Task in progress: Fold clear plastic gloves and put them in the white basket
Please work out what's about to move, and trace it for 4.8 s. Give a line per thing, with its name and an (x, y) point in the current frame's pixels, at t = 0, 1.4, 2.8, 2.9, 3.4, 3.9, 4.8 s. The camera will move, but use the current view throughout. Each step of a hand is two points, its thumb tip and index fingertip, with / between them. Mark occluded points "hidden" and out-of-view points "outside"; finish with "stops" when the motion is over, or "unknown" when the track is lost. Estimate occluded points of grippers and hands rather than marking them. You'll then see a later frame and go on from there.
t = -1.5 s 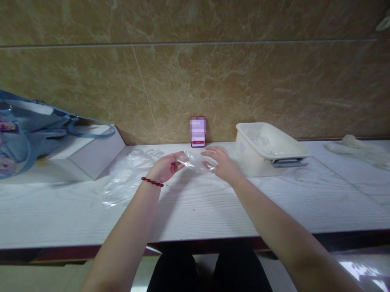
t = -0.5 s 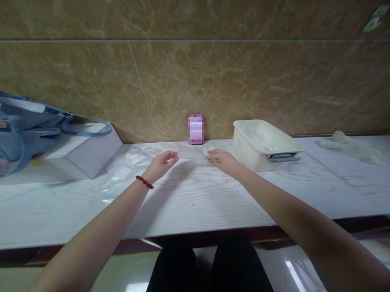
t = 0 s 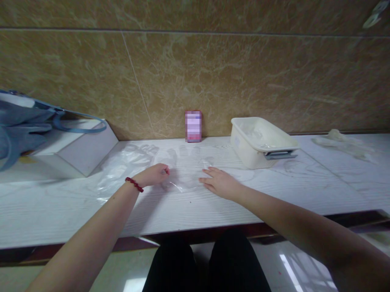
right hand: (205, 186)/(200, 181) (211, 158)/(210, 160) (201, 155)/(197, 159) stops

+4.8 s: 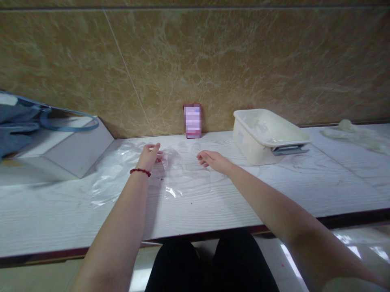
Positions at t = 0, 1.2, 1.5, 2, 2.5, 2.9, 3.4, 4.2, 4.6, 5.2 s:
left hand: (160, 145)/(156, 145) (174, 157)/(171, 159) (176, 163)/(175, 160) (164, 161)/(167, 157) (170, 164)/(169, 157) unknown
right hand: (201, 153)/(197, 159) (189, 164)/(190, 153) (180, 161)/(176, 160) (184, 161)/(179, 163) (186, 160)/(180, 161) (188, 160)/(182, 162) (189, 162)/(178, 162) (194, 160)/(184, 162) (197, 153)/(185, 150) (204, 141)/(196, 140)

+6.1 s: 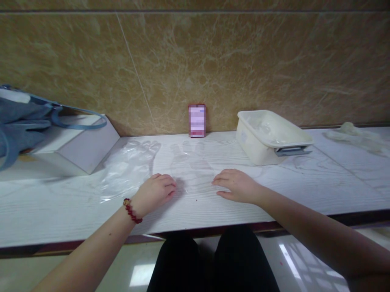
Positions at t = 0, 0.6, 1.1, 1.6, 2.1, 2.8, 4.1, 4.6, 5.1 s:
clear plastic glove: (190, 169) (189, 161) (189, 153) (187, 150) (187, 149) (189, 149) (191, 150) (188, 151) (188, 150)
left hand: (174, 192)/(176, 193) (172, 171)/(171, 171) (177, 156)/(176, 159) (175, 149)/(175, 152) (175, 146)/(175, 148) (176, 148)/(177, 144) (186, 153)/(184, 145) (186, 152)/(184, 144) (181, 151)/(175, 144)
right hand: (219, 193)/(212, 185) (210, 171)/(206, 167) (204, 149)/(203, 151) (200, 146)/(202, 147) (199, 143)/(199, 144) (201, 144)/(199, 142) (199, 141)/(199, 137) (186, 149)/(185, 143) (192, 148)/(196, 140)

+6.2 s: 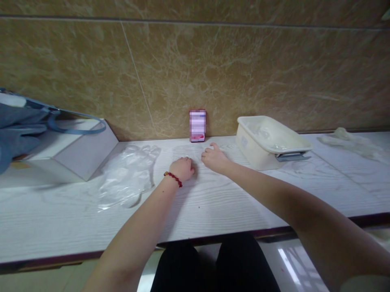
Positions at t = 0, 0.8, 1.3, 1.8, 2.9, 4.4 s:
clear plastic glove: (193, 157) (195, 151) (198, 173) (197, 172) (198, 166) (200, 167)
left hand: (193, 168)/(192, 163) (187, 144)/(194, 144) (190, 166)/(195, 166) (186, 161)/(192, 159) (187, 166)/(190, 158) (192, 167)/(194, 162)
right hand: (205, 160)/(204, 163) (216, 147)/(212, 140) (210, 161)/(206, 163) (210, 160)/(205, 160) (210, 163)/(207, 161) (211, 157)/(208, 162)

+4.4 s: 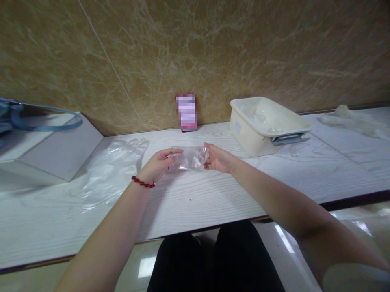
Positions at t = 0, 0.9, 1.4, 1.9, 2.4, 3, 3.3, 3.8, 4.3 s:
clear plastic glove: (190, 158) (187, 149) (186, 151) (189, 152) (192, 154) (191, 151) (192, 154) (190, 159) (198, 155)
left hand: (180, 159)/(182, 153) (180, 157)/(176, 139) (180, 158)/(176, 141) (183, 160)/(179, 143) (186, 162)/(183, 144) (187, 159)/(183, 141) (177, 152)/(180, 142) (189, 160)/(193, 158) (190, 156)/(198, 155)
right hand: (201, 147)/(198, 152) (196, 162)/(195, 153) (198, 154)/(200, 155) (206, 140)/(201, 148) (206, 141)/(204, 149) (204, 143)/(205, 149) (204, 141)/(205, 146) (202, 142)/(199, 153) (199, 148)/(202, 149)

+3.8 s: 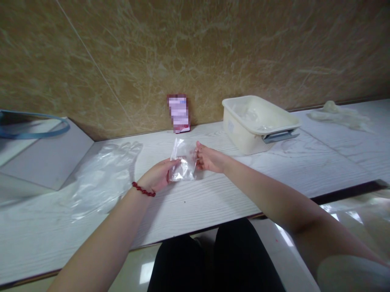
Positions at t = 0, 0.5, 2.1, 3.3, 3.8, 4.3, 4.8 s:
clear plastic glove: (183, 161) (191, 155) hidden (254, 121) (256, 120) stops
left hand: (182, 161)/(187, 159) (182, 157)/(191, 156) (182, 159)/(190, 160) (183, 160)/(190, 161) (183, 160)/(190, 161) (183, 160)/(189, 161) (190, 169)/(193, 170)

